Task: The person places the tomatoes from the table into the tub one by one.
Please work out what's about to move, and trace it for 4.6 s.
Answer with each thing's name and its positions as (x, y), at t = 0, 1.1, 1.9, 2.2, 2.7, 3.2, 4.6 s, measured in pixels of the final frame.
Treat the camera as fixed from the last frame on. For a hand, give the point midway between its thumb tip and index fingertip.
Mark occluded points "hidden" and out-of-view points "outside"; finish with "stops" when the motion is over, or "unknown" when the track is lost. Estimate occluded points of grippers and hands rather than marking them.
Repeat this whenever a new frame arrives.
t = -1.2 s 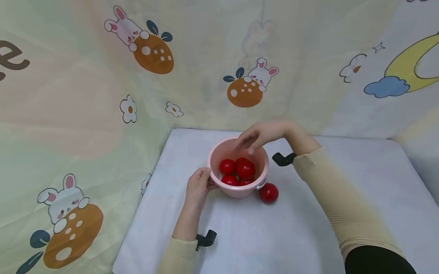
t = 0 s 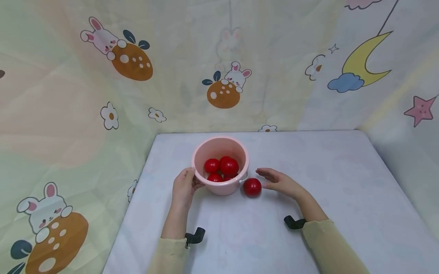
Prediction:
red tomato: (252, 187) (252, 187) (252, 185) (252, 185) (263, 161) (246, 143) (211, 153)
right hand: (261, 179) (256, 183) (253, 187) (254, 186) (264, 161) (248, 144) (210, 156)

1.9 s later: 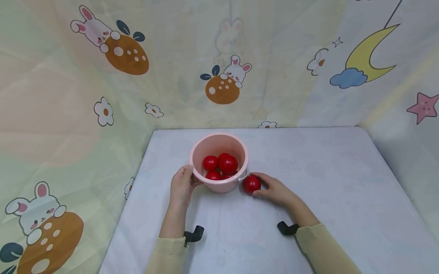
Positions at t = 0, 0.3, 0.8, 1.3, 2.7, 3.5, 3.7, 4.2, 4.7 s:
red tomato: (251, 183) (251, 183) (262, 159) (245, 141) (208, 151) (204, 163) (203, 165) (203, 167) hidden
right hand: (253, 185) (254, 184) (264, 159) (247, 142) (209, 154) (205, 165) (204, 167) (205, 170) unknown

